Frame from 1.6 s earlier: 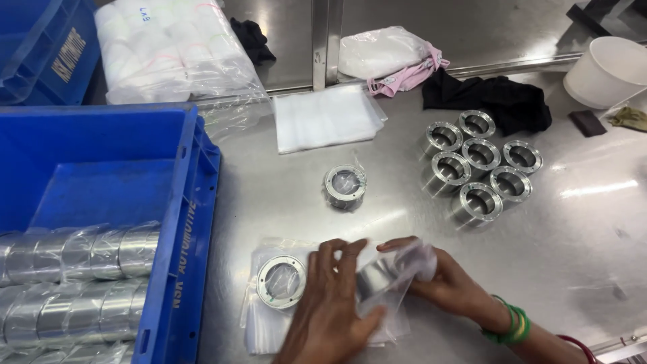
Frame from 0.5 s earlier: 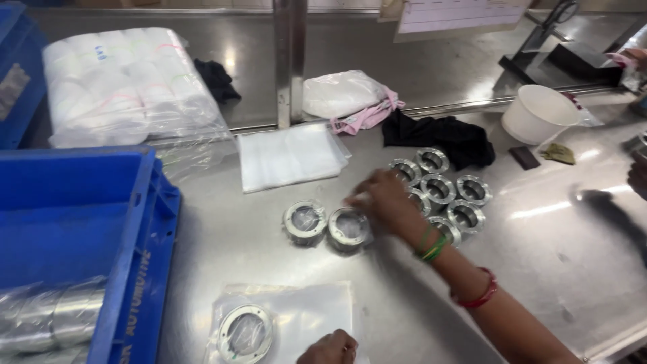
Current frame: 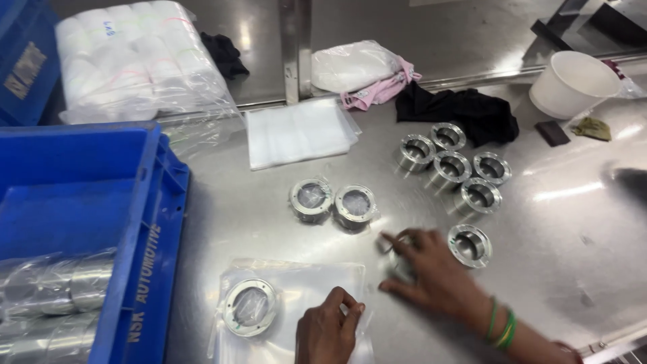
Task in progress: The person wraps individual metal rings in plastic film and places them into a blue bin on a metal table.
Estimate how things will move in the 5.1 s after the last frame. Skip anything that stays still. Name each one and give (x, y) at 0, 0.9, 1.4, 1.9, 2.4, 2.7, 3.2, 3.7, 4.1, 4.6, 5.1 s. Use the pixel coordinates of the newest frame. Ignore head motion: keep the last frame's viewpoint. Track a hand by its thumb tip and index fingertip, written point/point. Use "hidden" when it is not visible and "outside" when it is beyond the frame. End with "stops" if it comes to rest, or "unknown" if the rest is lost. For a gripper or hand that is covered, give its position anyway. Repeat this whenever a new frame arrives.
metal ring: (404, 261) (377, 315) (359, 283) (410, 247) (393, 217) stops
metal ring: (469, 247) (469, 247) (469, 247) (469, 247) (456, 252) (440, 300) (347, 298) (358, 294) (402, 291) (418, 169) (377, 180)
left hand: (359, 308)/(351, 309) (400, 315)/(389, 299) (359, 304)/(340, 274) (354, 348)/(347, 308) (331, 320)/(329, 311) (319, 319)/(315, 314) (331, 291)/(330, 297) (357, 312)/(347, 274) (416, 317)/(390, 291) (361, 352)/(347, 317) (330, 339)/(321, 339)
right hand: (382, 289)/(383, 236) (373, 317)/(364, 293) (375, 324)/(364, 290) (388, 224)/(399, 216) (427, 271)/(444, 233) (410, 317)/(423, 269) (364, 301)/(373, 270) (377, 316)/(373, 302) (400, 328)/(404, 285) (420, 148)/(425, 151) (390, 152)/(401, 129)

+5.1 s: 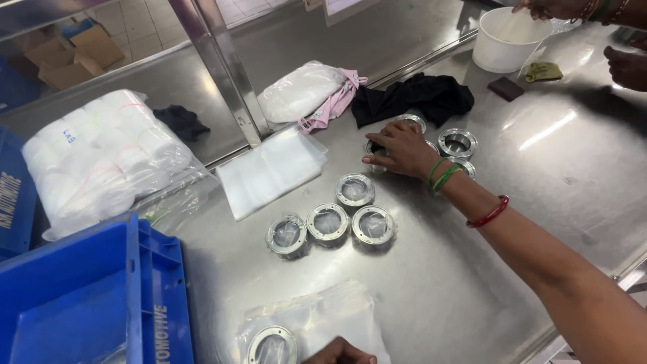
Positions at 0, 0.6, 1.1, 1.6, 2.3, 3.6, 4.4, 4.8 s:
metal ring: (380, 152) (433, 290) (376, 326) (382, 296) (424, 200) (381, 209) stops
metal ring: (462, 169) (462, 169) (462, 169) (462, 169) (462, 169) (374, 328) (432, 295) (476, 230)
left hand: (368, 356)/(360, 359) (371, 317)/(373, 328) (351, 305)/(354, 314) (385, 310)/(359, 294) outside/(385, 322) (359, 313)/(357, 319) (443, 321)/(413, 291) (422, 351)/(387, 310)
right hand: (366, 159)/(369, 133) (410, 306)/(409, 261) (376, 330)/(357, 281) (407, 310)/(400, 307) (416, 183)/(429, 181) (382, 349)/(369, 285) (455, 333)/(442, 306) (468, 212)/(476, 201)

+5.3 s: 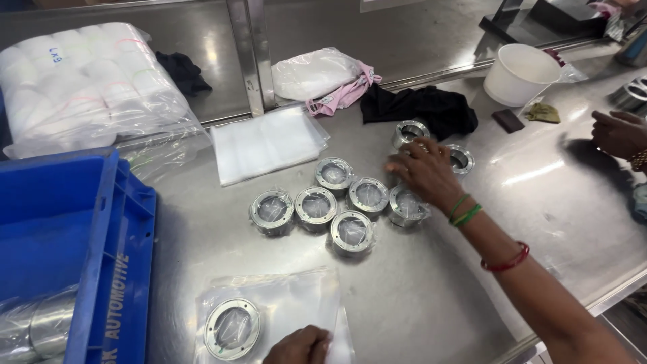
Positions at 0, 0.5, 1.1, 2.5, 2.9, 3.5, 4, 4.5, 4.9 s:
metal ring: (414, 162) (485, 233) (338, 330) (461, 199) (376, 167) (370, 171) stops
metal ring: (410, 133) (410, 133) (410, 133) (410, 133) (410, 133) (447, 212) (357, 341) (386, 353) (379, 313)
left hand: (323, 340)/(320, 333) (346, 337)/(335, 331) (319, 321)/(313, 329) unknown
right hand: (389, 172)/(389, 162) (450, 236)/(470, 208) (341, 314)/(352, 289) (454, 187)/(475, 178) (372, 150)/(377, 152) (431, 222)/(429, 195) (363, 351)/(350, 300) (362, 354)/(359, 319) (396, 333)/(391, 330)

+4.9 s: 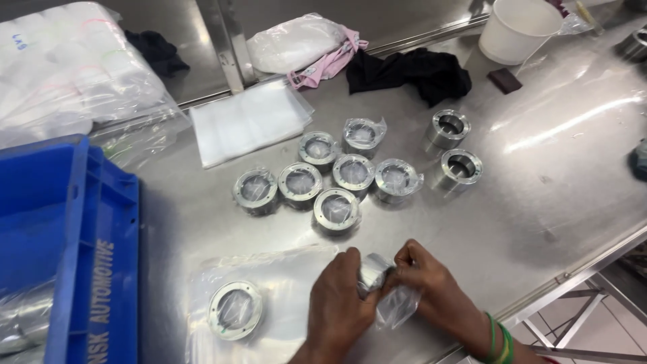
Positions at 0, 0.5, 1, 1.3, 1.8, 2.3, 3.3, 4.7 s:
metal ring: (300, 184) (300, 184) (300, 184) (300, 184) (300, 184) (300, 184) (300, 184) (323, 188)
metal ring: (396, 180) (396, 180) (396, 180) (396, 180) (396, 180) (396, 180) (396, 180) (415, 247)
metal ring: (373, 274) (425, 252) (403, 146) stops
metal ring: (458, 170) (458, 170) (458, 170) (421, 187) (315, 313) (326, 296) (375, 214) (462, 235)
left hand: (377, 287)/(359, 257) (389, 302)/(360, 257) (345, 304)/(342, 303) (345, 315)/(327, 316) (319, 293)/(312, 300) (379, 300)/(373, 288) (345, 250)/(328, 227) (327, 216)/(327, 174)
right hand: (394, 294)/(388, 290) (418, 229)/(430, 212) (415, 133)/(420, 130) (429, 198)/(440, 171) (345, 291)/(353, 260) (371, 297)/(362, 278) (420, 171)/(434, 176) (415, 270)/(400, 228)

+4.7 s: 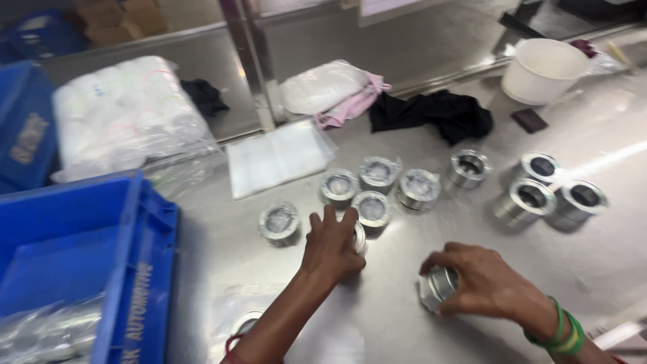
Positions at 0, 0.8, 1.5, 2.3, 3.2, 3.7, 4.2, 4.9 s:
metal ring: (280, 223) (280, 223) (280, 223) (266, 221) (310, 204) (309, 212) (308, 221) hidden
metal ring: (353, 245) (425, 305) (25, 258) hidden hidden hidden hidden hidden
metal ring: (340, 187) (340, 187) (340, 187) (340, 187) (340, 187) (358, 185) (330, 220) (261, 211)
metal ring: (371, 211) (371, 211) (371, 211) (371, 211) (388, 181) (379, 196) (370, 211) hidden
metal ring: (435, 290) (448, 310) (67, 244) hidden hidden hidden hidden hidden
metal ring: (377, 174) (377, 174) (377, 174) (377, 174) (377, 174) (364, 195) (350, 218) (277, 210)
metal ring: (450, 283) (464, 310) hidden hidden hidden hidden hidden hidden
left hand: (349, 253)/(350, 213) (414, 328)/(414, 277) (39, 290)/(19, 216) (128, 269)/(135, 245) (324, 219)/(304, 183) (364, 205)/(352, 165) (335, 242)/(324, 202) (241, 235)/(247, 190)
right hand: (437, 314)/(421, 270) (448, 334)/(429, 269) (84, 281)/(36, 215) (240, 230)/(236, 210) (381, 196)/(383, 167) (371, 201)/(358, 168) (353, 239)/(346, 196) (286, 239)/(263, 182)

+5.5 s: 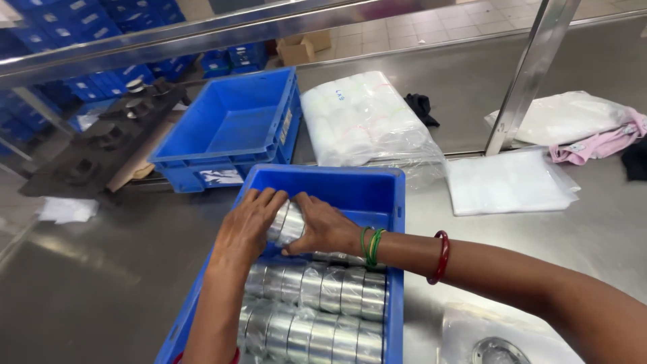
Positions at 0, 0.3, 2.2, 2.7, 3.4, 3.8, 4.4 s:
metal ring: hidden hidden outside (575, 247) stops
left hand: (257, 224)/(281, 196) (282, 245)/(278, 209) unknown
right hand: (285, 256)/(291, 199) (290, 259)/(290, 216) outside (601, 291)/(614, 248) outside outside outside

